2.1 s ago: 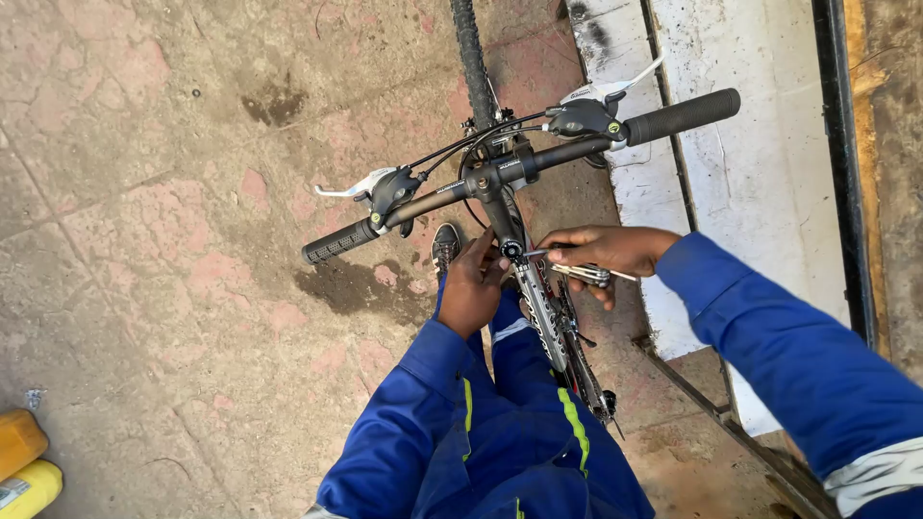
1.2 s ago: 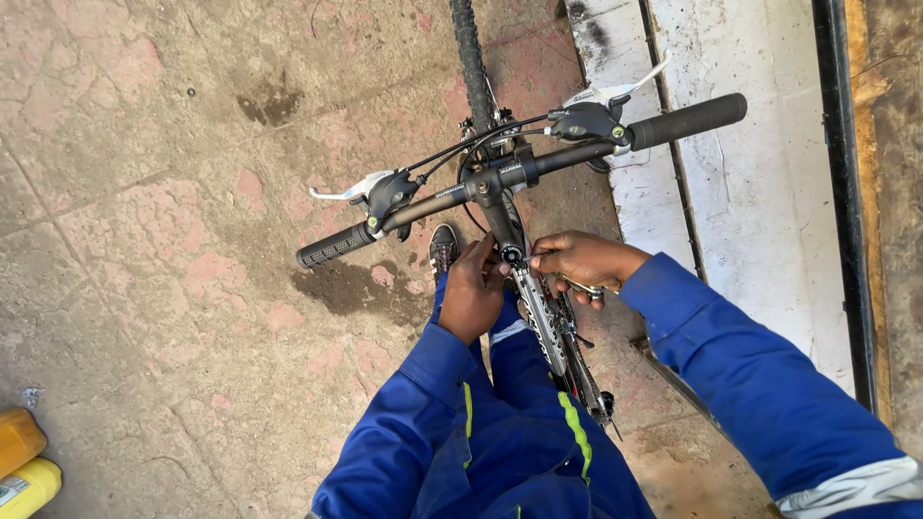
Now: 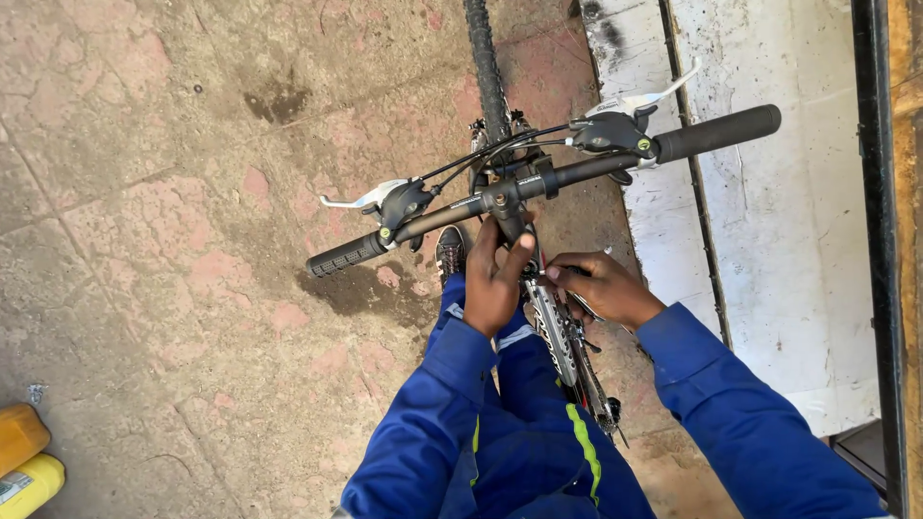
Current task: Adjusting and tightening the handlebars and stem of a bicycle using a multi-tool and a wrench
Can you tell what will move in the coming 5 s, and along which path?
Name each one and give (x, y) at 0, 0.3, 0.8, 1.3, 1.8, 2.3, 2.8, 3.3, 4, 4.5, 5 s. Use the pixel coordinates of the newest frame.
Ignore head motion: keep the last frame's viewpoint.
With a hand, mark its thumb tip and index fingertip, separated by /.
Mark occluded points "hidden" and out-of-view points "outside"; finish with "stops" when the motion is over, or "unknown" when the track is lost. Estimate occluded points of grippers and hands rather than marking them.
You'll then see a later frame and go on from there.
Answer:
folding hex key multi-tool: (577, 297) (582, 300) (589, 287) (593, 293) (596, 289) (597, 286) (573, 292) (574, 263) (578, 250) (584, 240) (597, 241)
left hand: (530, 236)/(521, 209) (533, 207)/(535, 230) (532, 201)/(535, 233) (537, 203)/(538, 237) (541, 196)/(541, 234) (547, 194)/(546, 231) (546, 194)/(547, 233) (553, 198)/(552, 234) (545, 201)/(542, 236) stops
right hand: (550, 269)/(547, 285) (549, 270)/(546, 282) (545, 270)/(538, 279) (546, 270)/(545, 286) (550, 268)/(548, 282) (558, 257)/(555, 278) (563, 252)/(561, 272) (569, 249)/(558, 265) (567, 273)/(552, 237) (600, 236)/(567, 227) (590, 247)/(577, 235)

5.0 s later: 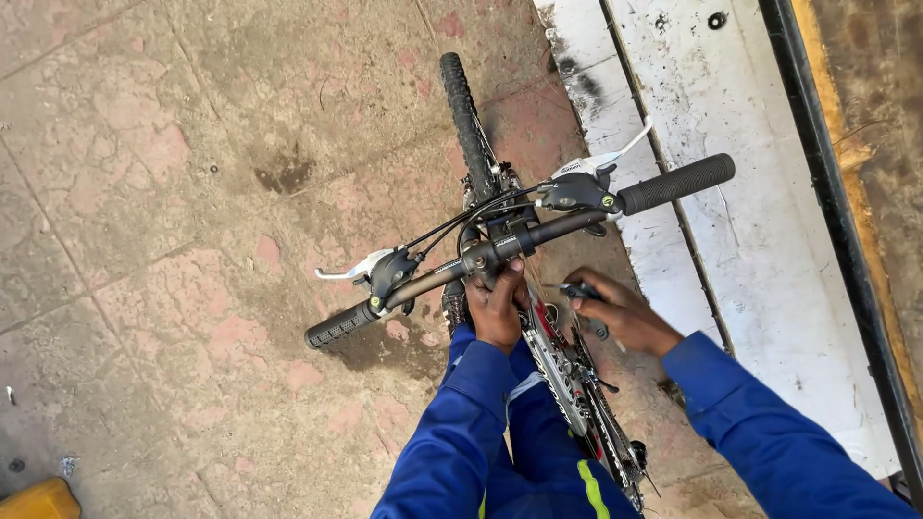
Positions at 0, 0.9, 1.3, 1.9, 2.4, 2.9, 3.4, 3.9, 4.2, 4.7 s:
folding hex key multi-tool: (581, 294) (576, 323) (577, 325) (580, 325) (581, 326) (576, 332) (560, 317) (548, 315) stops
right hand: (574, 302)/(562, 289) (560, 305)/(535, 298) (562, 305)/(538, 299) (562, 306)/(539, 300) (556, 296)/(538, 302) (547, 300)/(532, 306) (539, 323)/(520, 308) (525, 320)/(516, 314) (521, 322)/(515, 315) (521, 326)/(518, 319)

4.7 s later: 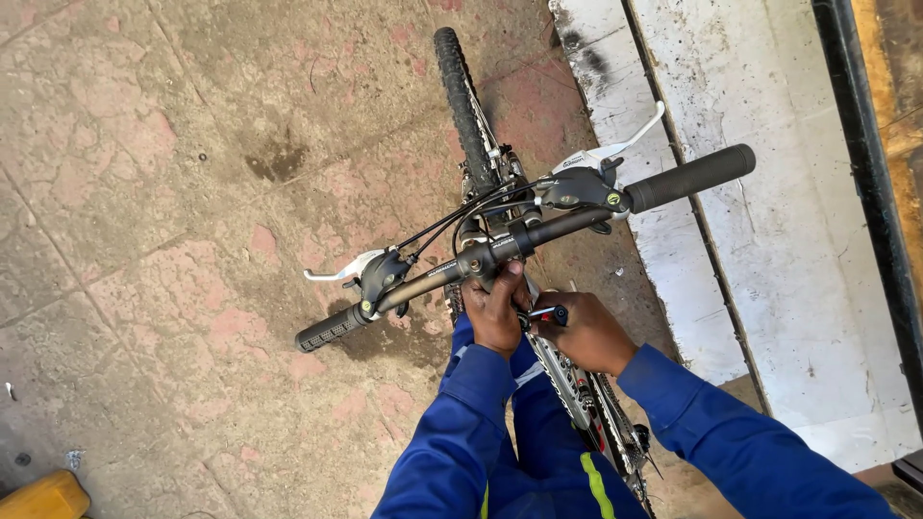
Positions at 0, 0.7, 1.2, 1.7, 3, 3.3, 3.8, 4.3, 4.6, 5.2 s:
mountain bicycle: (495, 290) (499, 286) (500, 286) (502, 290) (505, 284) (513, 281) (567, 272) (578, 259) (571, 260) (559, 259)
folding hex key multi-tool: (557, 314) (558, 306) (562, 312) (563, 304) (565, 301) (574, 300) (623, 287) (631, 282) (624, 286) (611, 295)
left hand: (520, 265)/(524, 301) (524, 260)/(527, 299) (528, 262)/(528, 297) (527, 264)/(528, 300) (529, 257)/(533, 293) (539, 257)/(540, 289) (581, 299)/(542, 266) (439, 300)/(416, 285) (430, 294)/(406, 286) (418, 280)/(396, 265)
right hand: (532, 325)/(529, 316) (545, 316)/(534, 314) (544, 310)/(545, 309) (566, 334)/(541, 307) (567, 292)/(560, 286) (605, 308)/(576, 295) (628, 295)/(633, 279) (632, 297)/(640, 278) (618, 302)/(631, 281) (594, 306)/(605, 282)

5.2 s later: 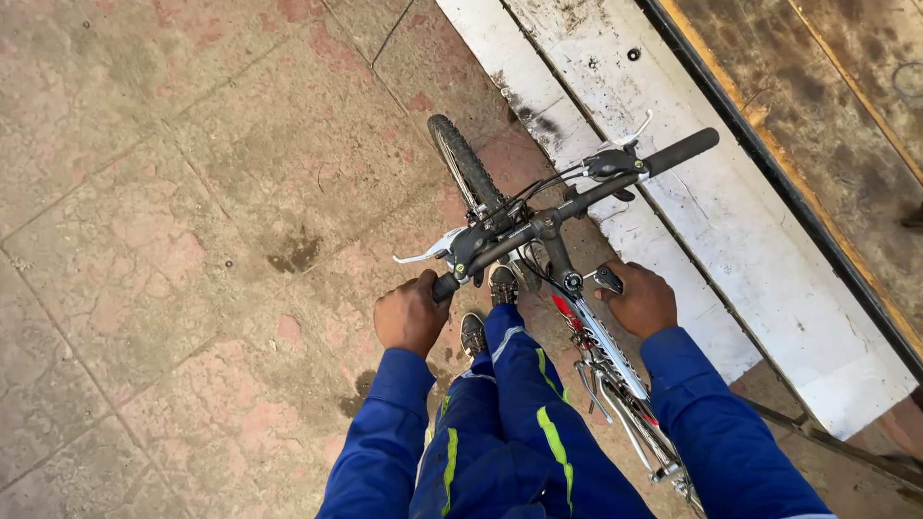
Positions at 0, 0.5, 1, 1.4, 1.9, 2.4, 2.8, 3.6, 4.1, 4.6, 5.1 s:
mountain bicycle: (560, 257) (560, 259) (543, 275) (549, 274) (564, 261) (553, 267) stops
folding hex key multi-tool: (609, 280) (608, 280) (595, 293) (608, 287) (621, 278) (610, 287) (614, 279) stops
left hand: (451, 298)/(431, 290) (447, 298)/(432, 289) (434, 318)/(419, 308) (444, 328)/(433, 321) (455, 316)/(444, 308) (447, 325)/(434, 315) (463, 346)/(449, 333) (449, 323)/(439, 321) (572, 284)/(540, 280) (560, 247)/(563, 257) (566, 241)/(567, 254)

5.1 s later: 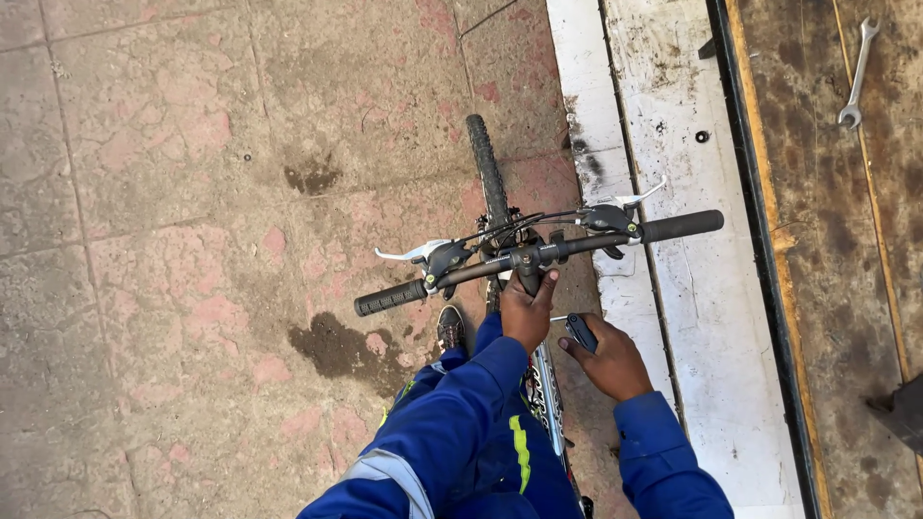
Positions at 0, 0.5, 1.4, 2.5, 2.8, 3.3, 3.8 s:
folding hex key multi-tool: (581, 332) (591, 317) (578, 304) (565, 301) (564, 306) (574, 310) (576, 311)
right hand: (563, 336)/(569, 321) (582, 337)/(580, 303) (559, 273)/(568, 303) (562, 275)/(546, 274) (547, 298)/(547, 293) (563, 301)/(558, 302) (562, 307)/(558, 318)

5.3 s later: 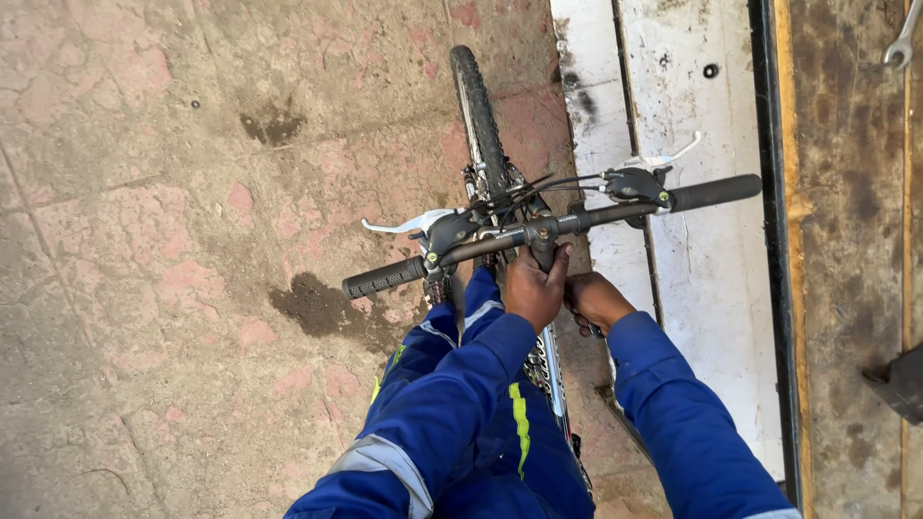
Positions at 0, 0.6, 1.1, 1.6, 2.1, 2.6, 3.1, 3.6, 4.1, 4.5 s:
folding hex key multi-tool: (580, 313) (581, 303) (589, 293) (589, 295) (617, 289) (591, 310) stops
left hand: (562, 247)/(550, 261) (570, 249)/(559, 264) (572, 244)/(576, 271) stops
right hand: (561, 289)/(563, 309) (564, 287)/(561, 300) (576, 278)/(572, 292) (566, 293)/(563, 294) (601, 278)/(600, 285) (566, 300)/(571, 306) (568, 295)/(571, 301) stops

